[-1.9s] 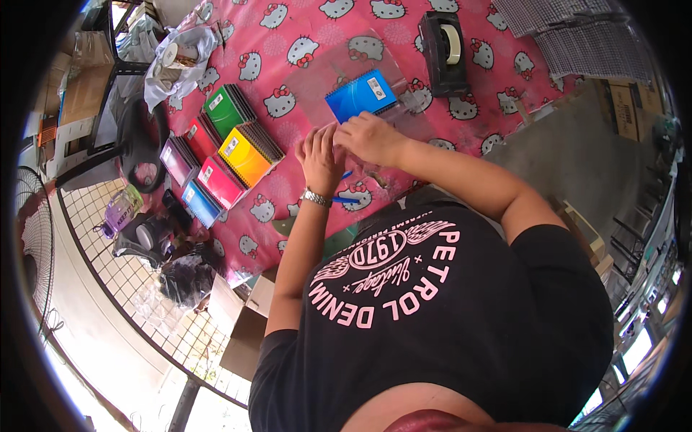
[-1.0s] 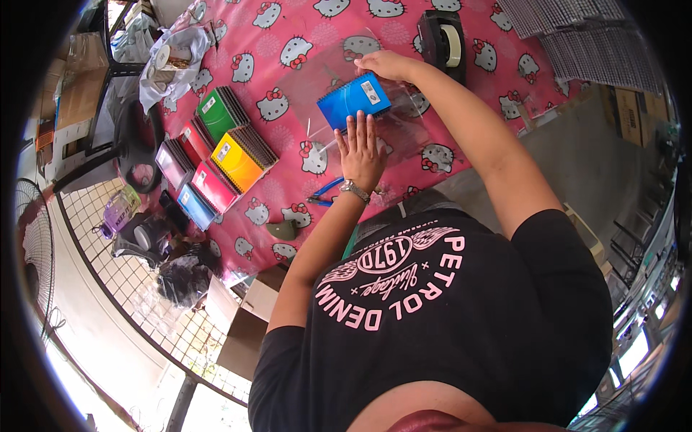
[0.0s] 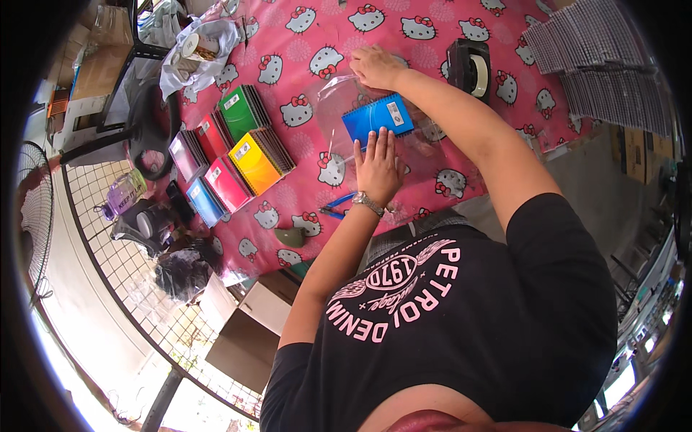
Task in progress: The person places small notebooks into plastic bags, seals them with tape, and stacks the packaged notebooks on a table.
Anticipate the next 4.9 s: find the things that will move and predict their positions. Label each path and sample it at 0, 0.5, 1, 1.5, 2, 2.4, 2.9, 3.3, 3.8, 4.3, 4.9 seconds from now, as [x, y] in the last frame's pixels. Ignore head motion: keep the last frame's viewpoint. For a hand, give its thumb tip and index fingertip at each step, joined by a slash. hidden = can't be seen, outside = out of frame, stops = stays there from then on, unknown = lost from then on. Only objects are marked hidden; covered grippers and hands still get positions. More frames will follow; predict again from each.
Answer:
bundle of small spiral notebooks: [377, 118] [377, 118] [393, 124] [392, 124] [398, 117] [391, 119] [385, 121] [384, 123] [378, 125] [379, 143] [382, 154]
clear plastic wrapper: [371, 108] [366, 111] [376, 112] [375, 111] [386, 107] [379, 112] [372, 115] [372, 119] [372, 120] [376, 134] [372, 142]
left hand: [398, 160]/[390, 132] [341, 121]/[341, 110] [366, 125]/[364, 109] [363, 125]/[361, 116] [365, 125]/[362, 125] [369, 126]/[365, 119] [368, 142]/[363, 119] [373, 142]/[370, 122] [377, 153]/[370, 133] [349, 155]/[351, 133] [354, 140]/[355, 129]
right hand: [360, 73]/[357, 70] [378, 118]/[370, 105] [413, 98]/[410, 96] [406, 93]/[404, 89] [359, 168]/[360, 130] [479, 111]/[483, 112] [467, 145]/[467, 144] [379, 124]/[387, 121] [388, 117]/[388, 93] [376, 101]/[379, 108] [376, 139]/[368, 127]

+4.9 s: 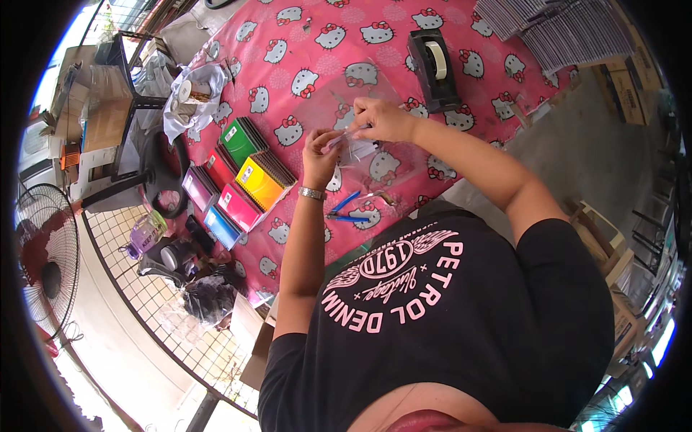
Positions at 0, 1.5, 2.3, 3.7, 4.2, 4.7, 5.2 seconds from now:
bundle of small spiral notebooks: [358, 144] [357, 142] [357, 142] [359, 154] [355, 157] [356, 154] [361, 165]
clear plastic wrapper: [358, 141] [357, 140] [356, 140] [359, 152] [355, 154] [356, 153] [361, 165]
left hand: [342, 144]/[341, 134] [346, 150]/[341, 139] [329, 144]/[333, 135] [342, 157]/[348, 142] [348, 163]/[344, 144] [340, 159]/[335, 144] [345, 174]/[347, 157]
right hand: [359, 138]/[350, 128] [450, 125]/[450, 124] [348, 131]/[351, 113] [365, 147]/[353, 127] [368, 154]/[356, 142] [360, 148]/[349, 130] [377, 165]/[365, 153]

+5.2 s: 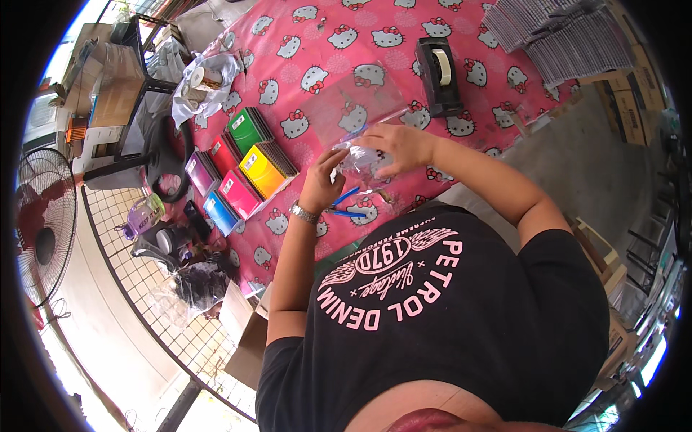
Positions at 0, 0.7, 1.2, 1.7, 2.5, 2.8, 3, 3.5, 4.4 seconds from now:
bundle of small spiral notebooks: [362, 160] [360, 146] [359, 152] [361, 148] [418, 116] [542, 68] [532, 74] [534, 68] [525, 71]
clear plastic wrapper: [362, 160] [360, 146] [359, 152] [361, 148] [418, 116] [542, 68] [532, 74] [534, 68] [525, 71]
left hand: [346, 169]/[350, 151] [352, 156]/[341, 144] [345, 153]/[343, 144] [346, 147]/[345, 142] [411, 105]/[379, 71] [437, 103]/[424, 75] [379, 126]/[373, 114] [300, 190]/[301, 184] [215, 182]/[203, 180]
right hand: [377, 161]/[367, 149] [385, 115]/[387, 113] [454, 124]/[453, 124] [355, 153]/[355, 134] [437, 124]/[439, 104] [559, 73]/[565, 73] [548, 77]/[548, 85] [538, 76]/[545, 94] [234, 146]/[240, 136]

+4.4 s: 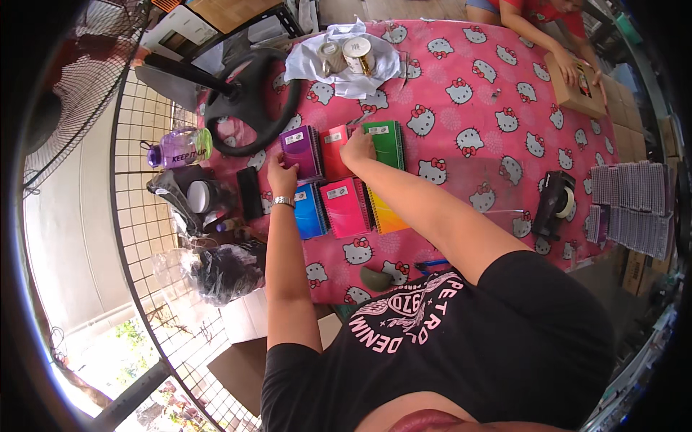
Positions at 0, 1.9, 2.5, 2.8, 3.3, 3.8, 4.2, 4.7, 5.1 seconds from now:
bundle of small spiral notebooks: [299, 153] [346, 229] [336, 269] [334, 267] [337, 266] [363, 281] [462, 233] [465, 242] [466, 246]
left hand: [297, 165]/[283, 153] [327, 235]/[334, 224] [336, 269]/[331, 263] [332, 267]/[326, 260] [324, 278]/[325, 263] [346, 290]/[355, 269] [459, 254]/[450, 226] [463, 252]/[462, 223] [458, 257]/[454, 224]
right hand: [346, 144]/[357, 136] [346, 192]/[345, 159] [342, 204]/[361, 182] [343, 194]/[363, 175] [305, 210]/[316, 178] [340, 262]/[336, 231] [469, 252]/[476, 211] [465, 248]/[481, 225] [477, 260]/[489, 229]

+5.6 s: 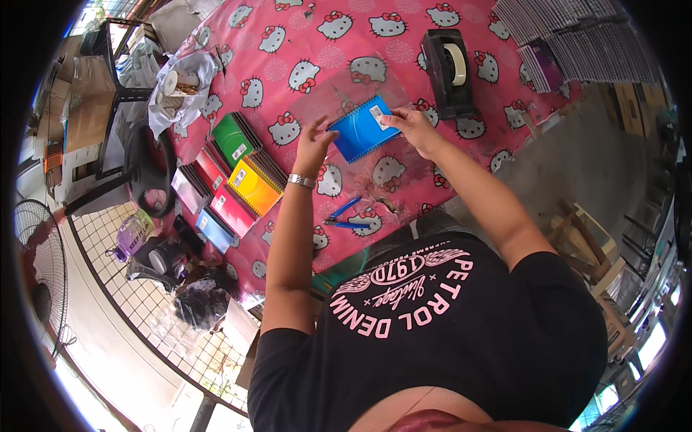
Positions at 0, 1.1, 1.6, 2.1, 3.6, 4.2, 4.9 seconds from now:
clear plastic wrapper: [365, 130] [365, 144] [366, 142] [367, 140] [361, 118] [355, 115] [345, 112]
left hand: [336, 134]/[331, 120] [339, 211]/[335, 205] [340, 215]/[336, 210] [348, 185]/[336, 169] [393, 166]/[383, 130] [391, 162]/[381, 131] [352, 134]/[344, 112]
right hand: [384, 117]/[380, 116] [370, 197]/[372, 192] [368, 189]/[369, 186] [355, 187]/[352, 183] [347, 86]/[349, 83] [341, 83]/[341, 81] [342, 102]/[334, 97]

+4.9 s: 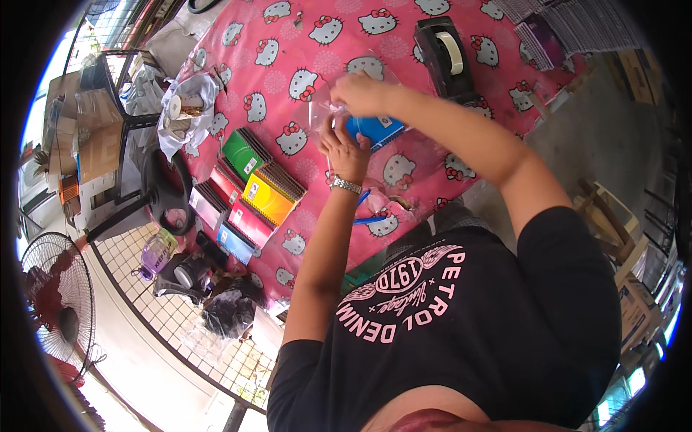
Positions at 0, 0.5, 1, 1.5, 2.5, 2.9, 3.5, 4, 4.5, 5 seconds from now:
bundle of small spiral notebooks: [374, 127] [374, 127] [374, 122] [368, 122] [368, 128] [382, 134] [382, 142] [380, 142] [381, 130] [380, 135]
clear plastic wrapper: [351, 113] [371, 115] [376, 111] [371, 119] [368, 125] [381, 133] [382, 139] [380, 134] [377, 127] [378, 133]
left hand: [360, 134]/[349, 114] [354, 145]/[346, 124] [358, 133]/[358, 127] [367, 140]/[355, 123] [363, 150]/[351, 138] [332, 116]/[350, 125] [367, 144]/[375, 126] [368, 173]/[378, 146] [373, 152]/[364, 146] [368, 150]/[360, 130]
right hand: [347, 104]/[338, 99] [370, 129]/[366, 121] [365, 183]/[365, 150] [465, 94]/[464, 99] [386, 136]/[395, 122] [414, 128]/[399, 140] [396, 134]/[385, 121] [401, 158]/[397, 148] [390, 131]/[395, 129] [466, 119]/[465, 121]

